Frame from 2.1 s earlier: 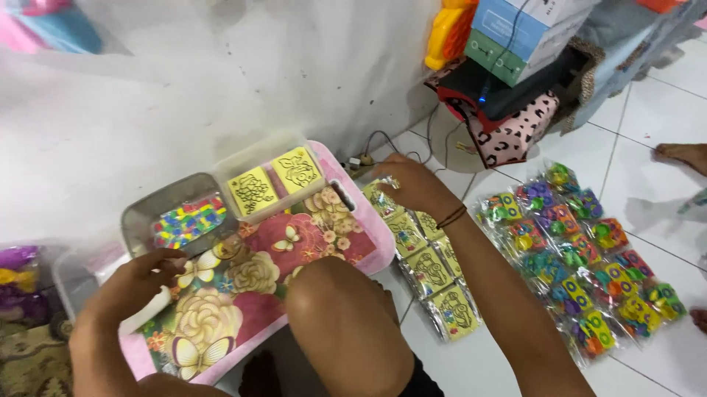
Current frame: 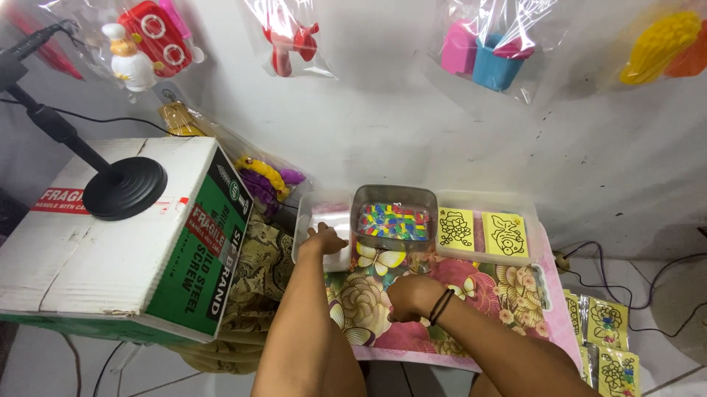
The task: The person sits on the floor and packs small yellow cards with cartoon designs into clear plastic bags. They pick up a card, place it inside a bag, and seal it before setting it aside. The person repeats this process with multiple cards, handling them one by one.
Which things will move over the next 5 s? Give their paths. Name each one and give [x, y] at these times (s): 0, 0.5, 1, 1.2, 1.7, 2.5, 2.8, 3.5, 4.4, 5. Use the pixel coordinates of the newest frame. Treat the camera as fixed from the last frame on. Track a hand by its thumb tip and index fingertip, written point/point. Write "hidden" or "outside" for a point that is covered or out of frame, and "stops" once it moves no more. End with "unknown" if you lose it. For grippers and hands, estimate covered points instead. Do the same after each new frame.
clear plastic bag: [331, 229] [328, 229] [388, 197] [408, 206] [427, 207] [420, 213] [418, 218] [420, 221] [410, 220] [411, 223]
left hand: [348, 238]/[328, 231] [340, 216]/[329, 212] [378, 211]/[375, 194] [404, 229]/[406, 210] [418, 218]/[418, 191] [403, 230]/[403, 231] [403, 232]/[402, 233] [412, 229]/[404, 234] [400, 226]/[396, 228] [398, 230]/[392, 228]
right hand: [393, 320]/[412, 312] [389, 295]/[421, 305] [408, 221]/[417, 194] [426, 201]/[435, 183] [449, 202]/[447, 199] [442, 204]/[439, 203] [434, 211]/[433, 201] [434, 212]/[422, 228] [476, 187]/[455, 207] [458, 238]/[456, 223]

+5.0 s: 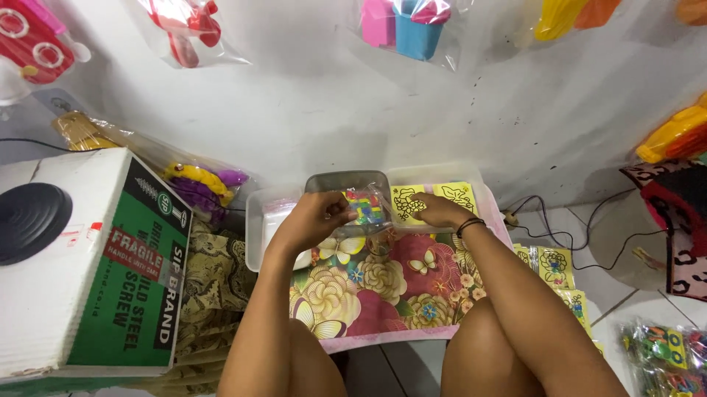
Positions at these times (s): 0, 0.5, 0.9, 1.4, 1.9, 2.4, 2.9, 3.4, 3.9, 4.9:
clear plastic bag: [362, 210] [367, 210] [367, 207] [367, 207] [366, 208] [365, 210] [365, 210] [364, 208] [363, 209] [353, 221]
yellow card with fish drawing: [455, 197] [455, 197] [455, 197] [455, 197] [455, 197] [455, 197] [455, 197] [455, 203] [398, 184] [374, 230]
right hand: [416, 216]/[413, 201] [404, 228]/[414, 221] [409, 214]/[412, 205] [434, 196]/[425, 190] [428, 199]/[423, 189] [446, 217]/[454, 200] [452, 204]/[461, 204] [465, 190]/[465, 187] [431, 177]/[416, 169] [409, 209]/[387, 178]

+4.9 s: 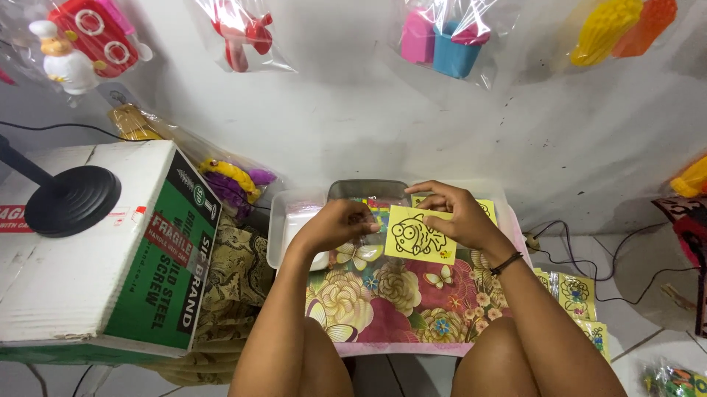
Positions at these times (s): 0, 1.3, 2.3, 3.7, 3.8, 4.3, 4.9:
clear plastic bag: [373, 229] [392, 233] [398, 238] [369, 212] stops
yellow card with fish drawing: [420, 235] [388, 237] [354, 247] [345, 217] [347, 217] [362, 211] [358, 217]
left hand: [373, 234]/[370, 230] [390, 227]/[390, 218] [370, 246]/[374, 229] [350, 220]/[351, 203] [351, 220]/[353, 205] stops
right hand: [430, 222]/[410, 190] [404, 224]/[420, 231] [419, 229]/[413, 222] [405, 244]/[406, 245] [402, 248]/[406, 248] [390, 249]/[398, 245] [391, 257]/[396, 256]

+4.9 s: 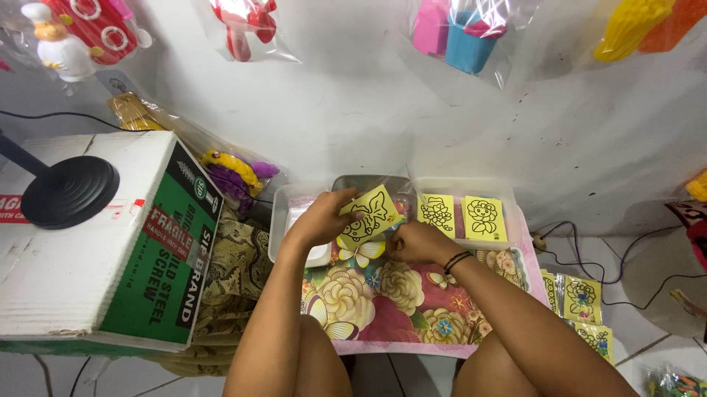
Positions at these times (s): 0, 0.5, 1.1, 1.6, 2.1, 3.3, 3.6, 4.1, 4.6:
clear plastic bag: [376, 211] [374, 210] [374, 209] [385, 227] [389, 236] [387, 244] stops
yellow card with fish drawing: [369, 216] [367, 216] [366, 214] [378, 233] [385, 243] [382, 253] stops
left hand: [356, 218]/[360, 203] [356, 217]/[359, 206] [354, 218]/[358, 206] [372, 229]/[377, 216] [378, 232]/[384, 225] [382, 235]/[381, 241] [381, 235]/[384, 238] [378, 237]/[383, 236] [376, 236]/[379, 234]
right hand: [395, 254]/[400, 254] [398, 241]/[399, 241] [422, 208]/[420, 205] [441, 196]/[434, 195] [415, 216]/[410, 209] [407, 221]/[406, 214] [406, 224]/[404, 217] [399, 222]/[398, 219] [394, 221]/[397, 217]

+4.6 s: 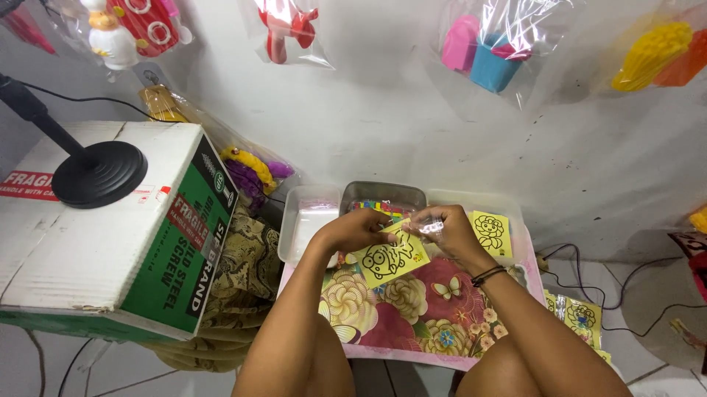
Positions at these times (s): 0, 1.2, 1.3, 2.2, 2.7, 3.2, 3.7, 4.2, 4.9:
clear plastic bag: [398, 249] [372, 191] [373, 190] [377, 191] [376, 199] [379, 216] [383, 224] [391, 236] [397, 242]
yellow card with fish drawing: [390, 255] [370, 201] [371, 200] [372, 203] [370, 210] [372, 223] [377, 231] [384, 242] [388, 248]
small strip of colorful pieces: hidden hidden hidden hidden [410, 212] [418, 194] [426, 202] [403, 235] [391, 255]
left hand: [389, 240]/[391, 238] [359, 186]/[361, 190] [360, 186]/[361, 190] [364, 191]/[364, 192] [363, 197]/[364, 192] [366, 210]/[366, 211] [373, 216]/[373, 218] [383, 227]/[384, 230] [387, 235]/[389, 235]
right hand: [408, 227]/[411, 223] [390, 227]/[410, 236] [391, 230]/[410, 238] [421, 213]/[418, 207] [411, 217]/[410, 206] [435, 189]/[432, 186] [443, 193]/[440, 189] [418, 223]/[419, 218] [407, 236]/[411, 236]

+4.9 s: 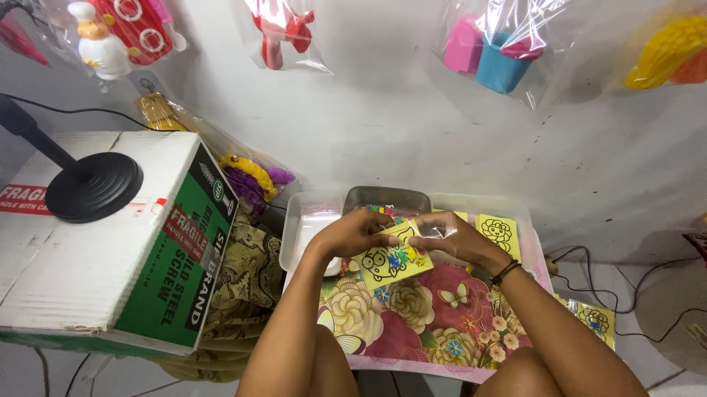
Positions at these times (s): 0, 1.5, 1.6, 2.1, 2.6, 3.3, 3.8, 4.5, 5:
clear plastic bag: [401, 249] [398, 252] [399, 249] [396, 250] [397, 249] [401, 213] [407, 234] [404, 219] [406, 221]
yellow card with fish drawing: [392, 255] [391, 254] [392, 252] [388, 253] [389, 251] [397, 223] [407, 244] [405, 227] [408, 229]
small strip of colorful pieces: [395, 262] [387, 263] [388, 261] [387, 267] [382, 261] [402, 240] [419, 254] [416, 237] [420, 239]
left hand: [391, 242]/[393, 241] [389, 239]/[392, 238] [388, 237]/[392, 237] [387, 239]/[388, 240] [390, 240]/[389, 237] [389, 217]/[393, 209] [387, 215]/[384, 212] [378, 198]/[378, 201] [382, 204]/[382, 206]
right hand: [412, 243]/[416, 242] [402, 250]/[423, 253] [398, 252]/[419, 254] [403, 261]/[407, 249] [396, 256]/[416, 253] [425, 209]/[424, 187] [423, 222]/[422, 197] [413, 236]/[413, 182] [412, 238]/[410, 188]

